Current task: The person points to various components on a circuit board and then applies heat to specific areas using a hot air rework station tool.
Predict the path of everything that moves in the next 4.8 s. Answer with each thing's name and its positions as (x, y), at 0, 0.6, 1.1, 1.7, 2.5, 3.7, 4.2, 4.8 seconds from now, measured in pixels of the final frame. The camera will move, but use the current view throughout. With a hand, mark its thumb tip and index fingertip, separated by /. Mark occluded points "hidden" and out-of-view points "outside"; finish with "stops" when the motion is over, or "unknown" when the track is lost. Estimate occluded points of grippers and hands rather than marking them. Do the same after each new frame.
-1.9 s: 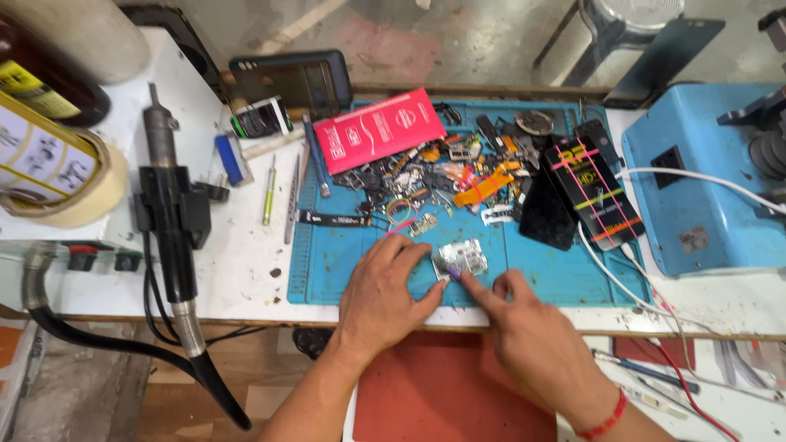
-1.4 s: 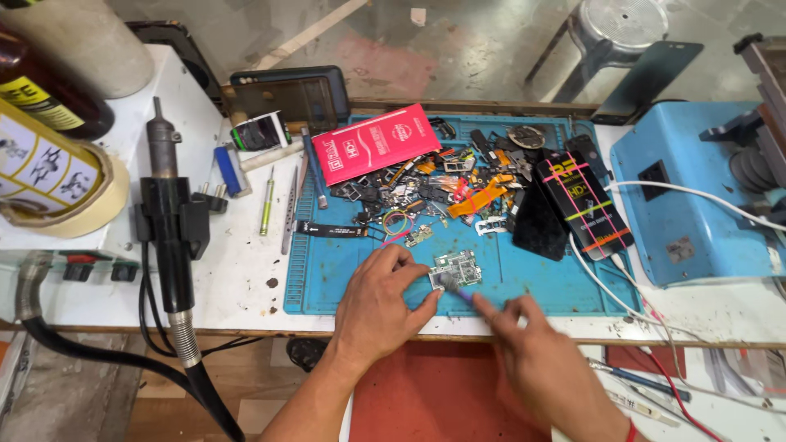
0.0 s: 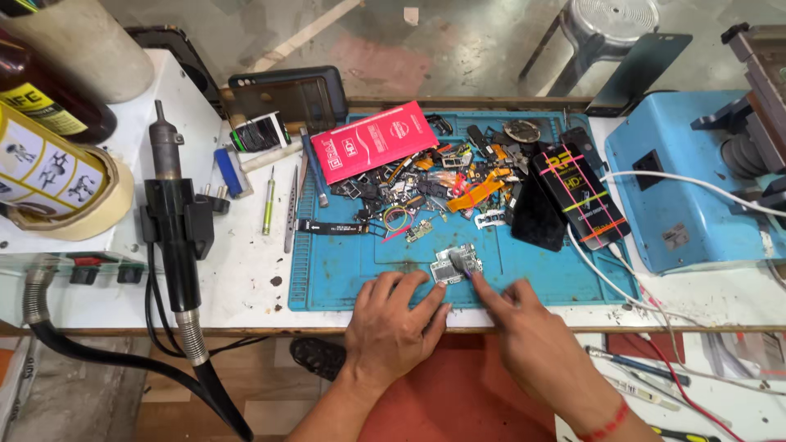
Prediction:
purple toothbrush: (470, 273) (467, 275) (472, 258) (472, 266) (463, 274) (455, 280) stops
right hand: (510, 320)/(480, 269) (510, 316)/(464, 268) (513, 289)/(476, 255) (540, 278)/(473, 264) (501, 312)/(464, 266) (494, 331)/(459, 274) (504, 320)/(466, 276) (497, 314)/(459, 278)

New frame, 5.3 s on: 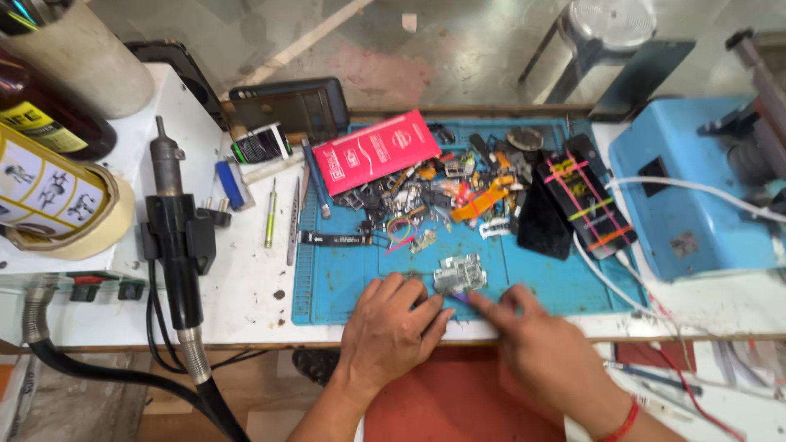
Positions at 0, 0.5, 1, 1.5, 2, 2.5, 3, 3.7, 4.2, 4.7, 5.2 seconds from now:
purple toothbrush: (462, 296) (472, 295) (483, 276) (482, 268) (476, 265) (475, 277) (471, 281) (446, 275) (479, 274) (473, 288) (476, 303)
left hand: (448, 311)/(436, 302) (450, 313)/(440, 301) (450, 314)/(441, 303) (451, 315)/(444, 305) (449, 317)/(440, 310) (449, 313)/(439, 305) (450, 311)/(443, 303) (447, 310)/(442, 296) (451, 306)/(445, 294) (450, 308)/(446, 297) (447, 311)/(441, 273)
right hand: (509, 336)/(468, 292) (514, 335)/(476, 288) (517, 317)/(486, 268) (525, 319)/(490, 261) (521, 315)/(487, 263) (519, 322)/(473, 271) (526, 305)/(470, 276) (499, 279)/(446, 266) (534, 293)/(477, 264) (531, 318)/(471, 280) (531, 335)/(485, 291)

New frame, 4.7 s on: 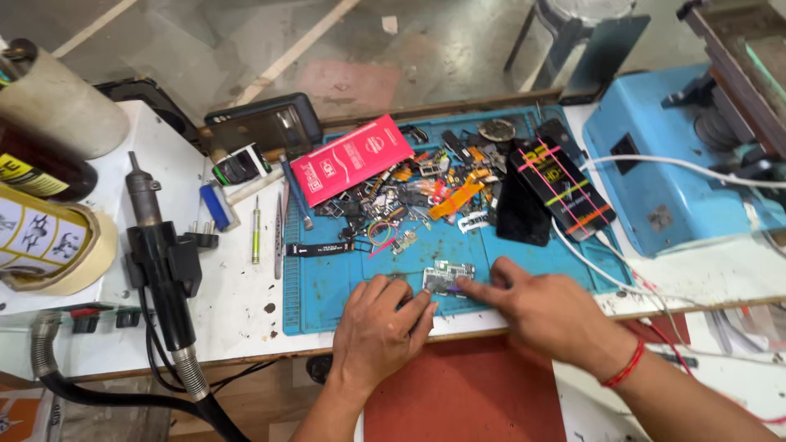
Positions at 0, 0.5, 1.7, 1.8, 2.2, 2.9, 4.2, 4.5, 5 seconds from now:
purple toothbrush: (457, 286) (460, 299) (486, 270) (458, 291) (463, 273) (499, 252) (554, 253) stops
black hot air gun with hose: (157, 275) (157, 275) (157, 275) (157, 275) (157, 275) (157, 275) (413, 357) (367, 358) (340, 304)
left hand: (434, 308)/(428, 298) (431, 312)/(422, 275) (439, 301)/(413, 279) (438, 316)/(422, 294) (440, 330)/(429, 300) (437, 333)/(426, 308) (357, 359)/(361, 338) (405, 334)/(407, 297) (354, 284)/(373, 281)
right hand: (516, 310)/(455, 278) (518, 328)/(470, 288) (512, 309)/(489, 273) (492, 322)/(458, 284) (502, 316)/(461, 275) (530, 293)/(497, 257) (450, 386)/(441, 317) (433, 347)/(431, 285) (453, 297)/(443, 250)

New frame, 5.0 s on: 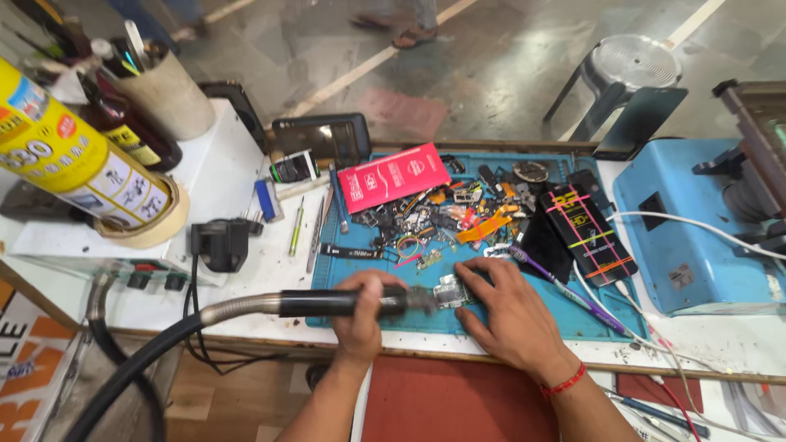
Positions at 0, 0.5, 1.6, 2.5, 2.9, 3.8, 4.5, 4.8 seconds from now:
left hand: (373, 285)/(389, 286) (376, 278)/(390, 281) (381, 279)/(395, 283) (384, 276)/(398, 279) (381, 273)/(394, 270) (388, 275)/(400, 274) (388, 277)/(396, 273) (382, 282)/(392, 279)
right hand: (461, 315)/(459, 269) (468, 309)/(456, 269) (471, 301)/(455, 266) stops

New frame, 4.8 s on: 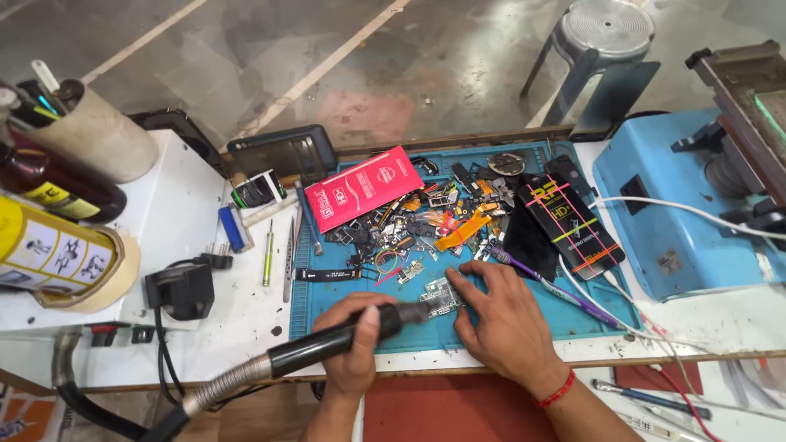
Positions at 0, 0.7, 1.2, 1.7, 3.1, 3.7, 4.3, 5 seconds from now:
black hot air gun with hose: (344, 336) (338, 332) (322, 343) (329, 334) (343, 345) (338, 330) (350, 340) (351, 335)

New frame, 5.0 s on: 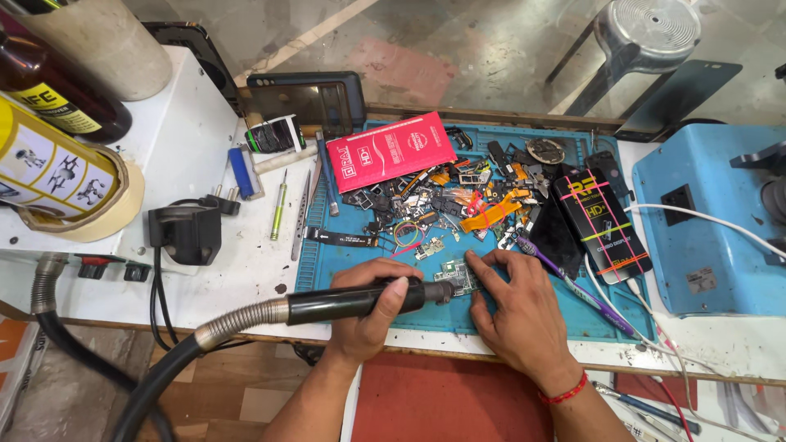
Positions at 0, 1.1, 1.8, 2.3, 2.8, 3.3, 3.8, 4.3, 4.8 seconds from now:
black hot air gun with hose: (365, 300) (355, 294) (349, 293) (347, 292) (354, 292) (359, 295) (364, 301) (366, 304) (354, 301)
left hand: (395, 274)/(405, 272) (389, 272)/(401, 271) (381, 269)/(394, 266) (380, 268)/(394, 265) (386, 271)/(398, 269) (388, 272)/(401, 273) (395, 278)/(404, 274) (398, 284)/(406, 277) (390, 280)/(402, 278)

